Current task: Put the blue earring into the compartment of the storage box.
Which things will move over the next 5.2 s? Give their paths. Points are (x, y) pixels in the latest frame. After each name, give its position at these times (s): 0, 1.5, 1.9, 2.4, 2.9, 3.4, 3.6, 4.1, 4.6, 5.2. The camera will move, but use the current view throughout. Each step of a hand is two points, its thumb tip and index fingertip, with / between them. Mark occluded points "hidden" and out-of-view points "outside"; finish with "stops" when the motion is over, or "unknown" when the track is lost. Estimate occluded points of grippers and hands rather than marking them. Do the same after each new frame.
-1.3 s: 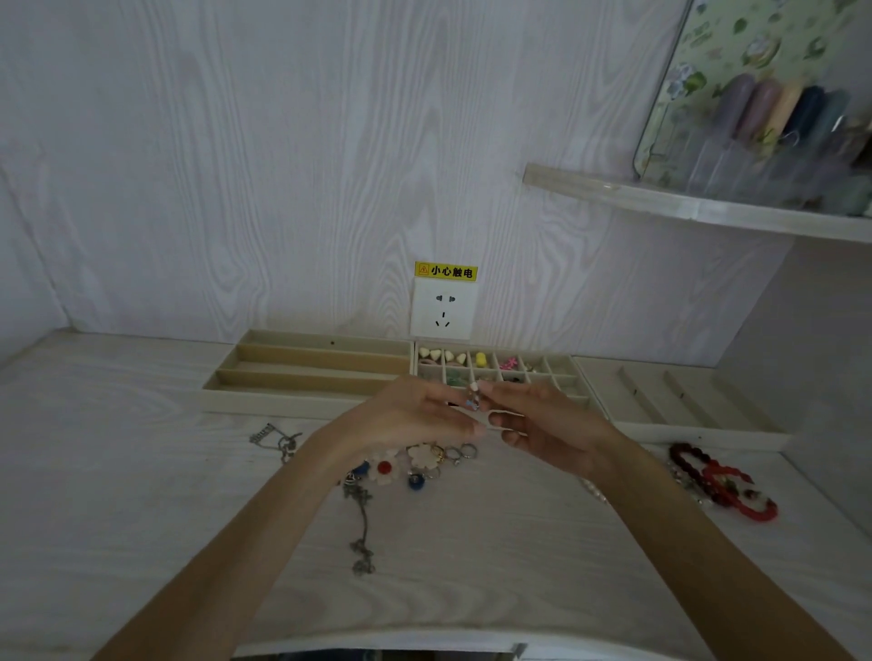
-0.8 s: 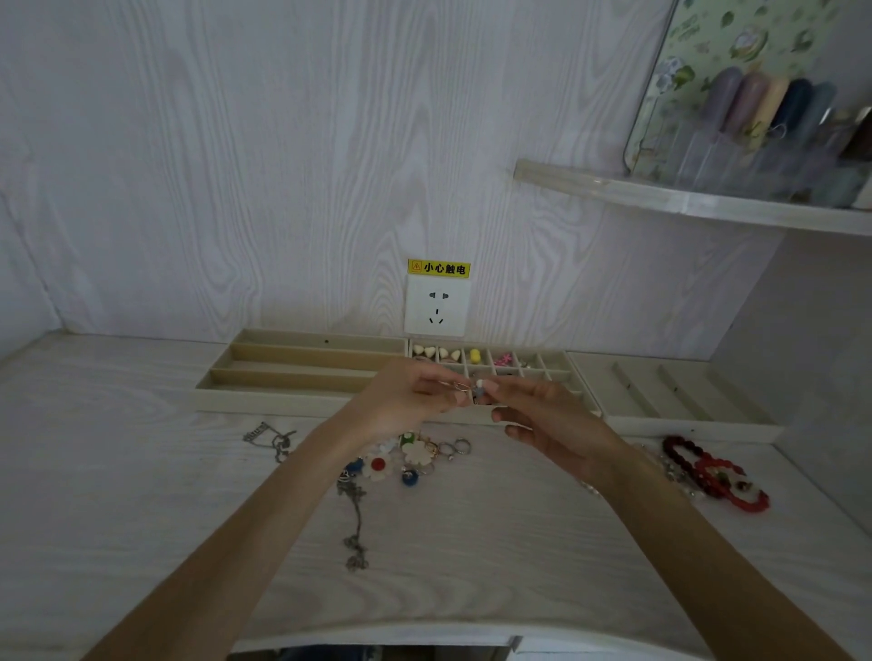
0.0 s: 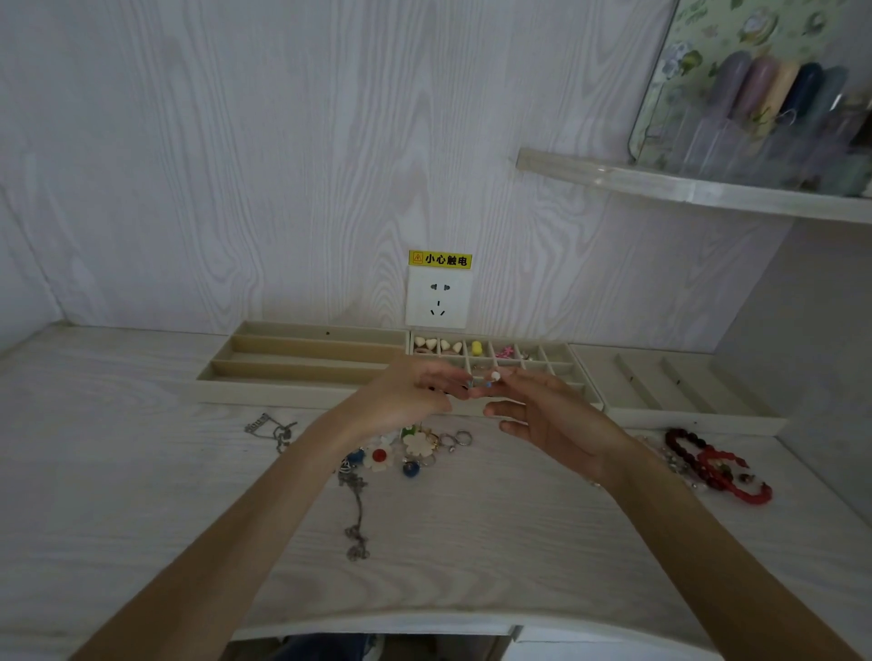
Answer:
small blue dangling earring: (485, 382) (479, 428) (479, 429) (508, 440) (528, 448) (512, 449) (510, 441) (505, 420) (518, 452) (518, 452)
red and white flower earring with blue bead: (417, 450) (417, 450) (426, 447) (424, 434) (494, 444) (486, 454) (469, 430) (458, 407) (470, 409) (521, 381)
left hand: (449, 403)/(478, 378) (379, 441)/(403, 432) (429, 484)/(432, 455) (431, 416)/(438, 420) (501, 406)/(507, 424) (491, 416)/(489, 424) (471, 402)/(473, 411) (473, 374)/(474, 378) (483, 380)/(485, 383) (536, 340)/(528, 343)
right hand: (494, 370)/(479, 376) (492, 433)/(480, 411) (484, 435)/(473, 407) (503, 426)/(483, 413) (527, 425)/(503, 415) (517, 445)/(504, 424) (504, 451)/(492, 430) (499, 430)/(495, 409) (497, 408)/(487, 380) (526, 363)/(521, 347)

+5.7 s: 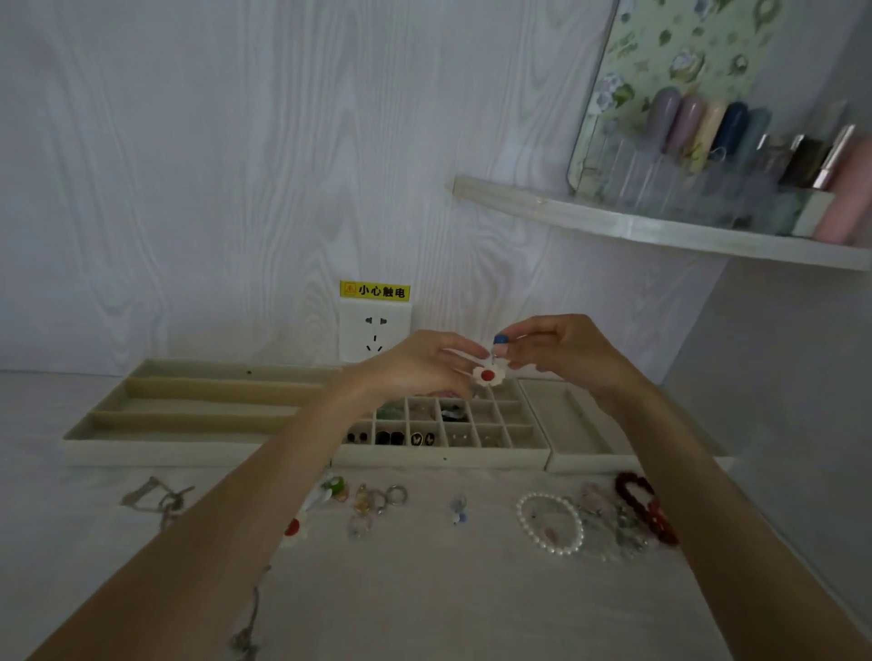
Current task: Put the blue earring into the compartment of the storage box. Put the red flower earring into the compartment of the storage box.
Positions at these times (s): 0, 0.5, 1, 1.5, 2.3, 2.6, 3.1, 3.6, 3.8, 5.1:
red and white flower earring with blue bead: (490, 368) (481, 355) (483, 400) (482, 404) stops
red and white flower earring with blue bead: (293, 529) (293, 529) (293, 529) (293, 529) (293, 529) (293, 529) (293, 529) (293, 529) (319, 515) (491, 508)
left hand: (476, 393)/(490, 360) (486, 374)/(483, 371) (495, 403)/(490, 390) (484, 401)/(478, 397) (483, 401)/(481, 397) (483, 403)/(480, 402) (438, 409)/(446, 407) (245, 486)/(267, 467) (271, 531)/(283, 498) (388, 473)/(416, 469)
right hand: (497, 349)/(497, 339) (479, 347)/(482, 341) (491, 391)/(496, 385) (483, 410)/(486, 395) (482, 405)/(485, 397) (494, 380)/(496, 374) (482, 442)/(479, 441) (286, 519)/(267, 492) (307, 532)/(292, 510) (490, 482)/(481, 488)

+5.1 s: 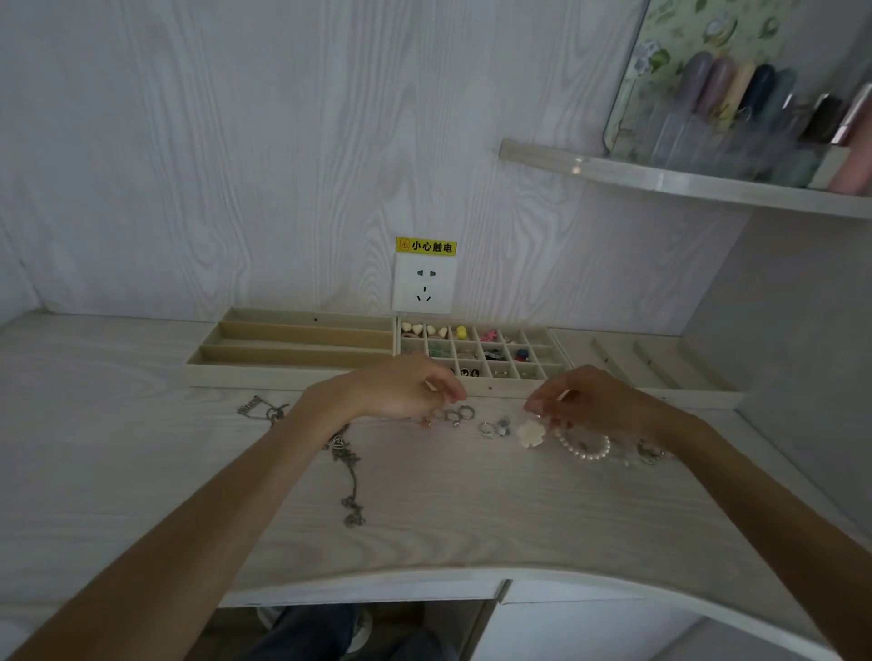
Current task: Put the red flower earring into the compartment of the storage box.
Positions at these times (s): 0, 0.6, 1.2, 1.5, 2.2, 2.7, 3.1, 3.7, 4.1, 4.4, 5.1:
red and white flower earring with blue bead: (530, 431) (514, 443) (517, 433) (516, 432) (509, 426) (519, 417) (522, 425) (549, 343) (522, 348) stops
left hand: (447, 395)/(468, 395) (453, 408)/(472, 407) (483, 418)/(500, 417) (487, 420)/(508, 416) (494, 416)/(508, 413) (483, 400)/(499, 400) (479, 399)/(496, 398) (489, 337)/(498, 337) (512, 335)/(517, 332) (532, 358)/(527, 348) (518, 341)/(511, 349)
right hand: (531, 406)/(523, 412) (489, 421)/(484, 428) (507, 414)/(502, 405) (532, 431)/(507, 405) (519, 420)/(503, 388) (520, 402)/(493, 405) (506, 415)/(501, 413) (539, 313)/(541, 313) (518, 321)/(523, 321) (524, 332)/(529, 332) (526, 344)/(530, 354)

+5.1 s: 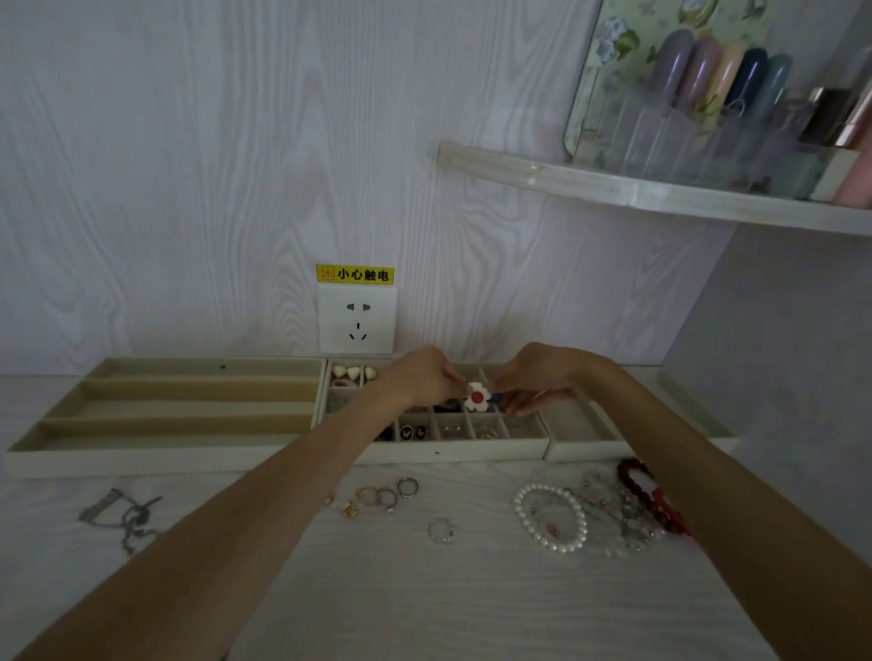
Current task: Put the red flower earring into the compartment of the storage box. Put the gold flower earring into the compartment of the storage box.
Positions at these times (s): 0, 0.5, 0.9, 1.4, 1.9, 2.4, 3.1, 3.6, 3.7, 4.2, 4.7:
left hand: (474, 385)/(467, 394) (478, 397)/(451, 388) (476, 393)/(440, 381) (473, 391)/(462, 380) (453, 388)/(487, 367) (453, 385)/(478, 379) (458, 378)/(480, 369) (459, 380)/(482, 368) (461, 381)/(482, 372) (423, 384)/(457, 364) (329, 490)/(366, 467)
right hand: (484, 390)/(490, 399) (493, 382)/(497, 385) (476, 374)/(501, 401) (469, 390)/(508, 410) (524, 384)/(485, 374) (516, 393)/(478, 383) (499, 391)/(489, 388) (508, 383)/(481, 387) (499, 389)/(475, 392) (523, 395)/(488, 403) (438, 518)/(412, 477)

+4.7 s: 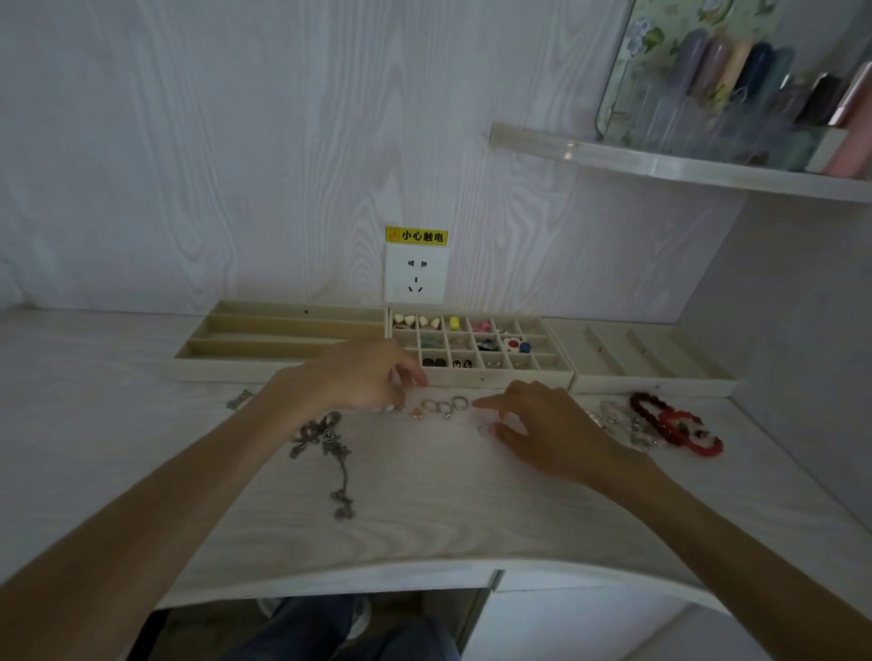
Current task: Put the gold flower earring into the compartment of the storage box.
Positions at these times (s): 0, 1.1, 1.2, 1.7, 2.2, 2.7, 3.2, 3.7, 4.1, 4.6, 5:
gold flower earring: (416, 413) (417, 414) (420, 408) (470, 367) (530, 323) (526, 329) hidden hidden hidden hidden hidden
gold flower earring: (399, 408) (399, 408) (399, 408) (399, 408) (399, 408) (399, 408) (399, 408) (399, 408) (394, 399) (462, 345) (518, 314)
left hand: (404, 395)/(429, 382) (366, 378)/(391, 371) (375, 383)/(400, 371) (472, 370)/(473, 374) (535, 318)/(530, 319) (476, 300)/(487, 303) (459, 306)/(470, 307) (394, 387)/(407, 390) (375, 398)/(396, 382) (463, 350)/(472, 334) (521, 309)/(524, 303)
right hand: (486, 418)/(464, 391) (420, 405)/(413, 400) (422, 397)/(415, 394) (475, 367)/(473, 370) (531, 322)/(530, 321) (527, 323)/(527, 323) (533, 318)/(532, 318) (423, 381)/(414, 374) (391, 391)/(388, 397) (458, 340)/(463, 353) (523, 314)/(516, 310)

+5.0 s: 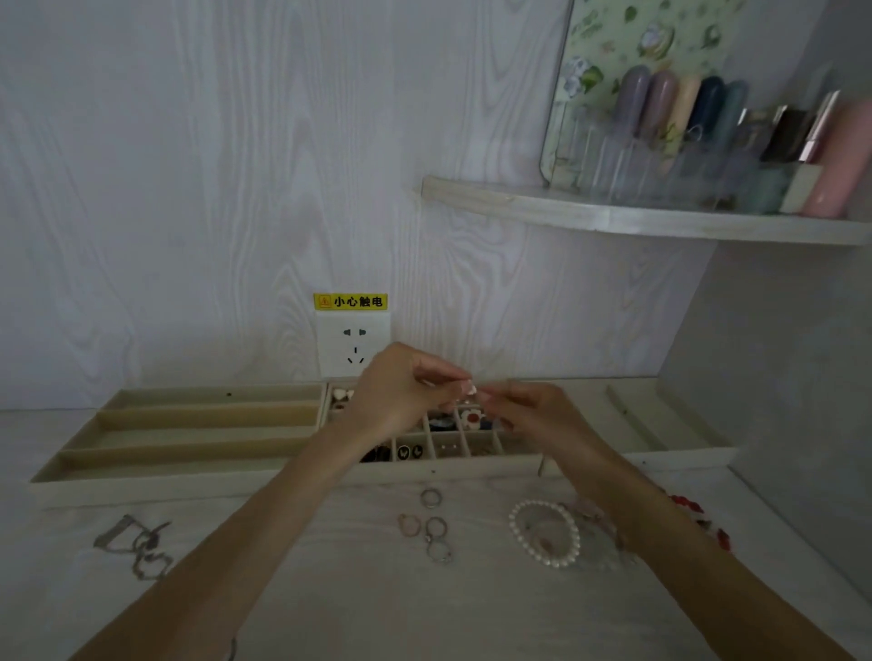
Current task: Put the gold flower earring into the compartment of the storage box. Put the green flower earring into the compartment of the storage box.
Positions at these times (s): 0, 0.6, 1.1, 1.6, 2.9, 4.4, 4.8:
gold flower earring: (470, 390) (510, 371) (495, 396) hidden hidden hidden hidden
green and white flower earring: (300, 522) (300, 522) (300, 522) (300, 522) (300, 522) (293, 493) (330, 470)
left hand: (471, 386)/(474, 378) (486, 364)/(495, 361) (480, 377)/(479, 381) (483, 392)/(490, 392) (480, 391)/(488, 392) (273, 533)/(302, 476) (327, 472)/(331, 469)
right hand: (474, 391)/(467, 386) (509, 366)/(509, 368) (496, 389)/(493, 387) (513, 368)/(493, 377) (523, 368)/(496, 382) (296, 489)/(294, 480) (325, 460)/(322, 461)

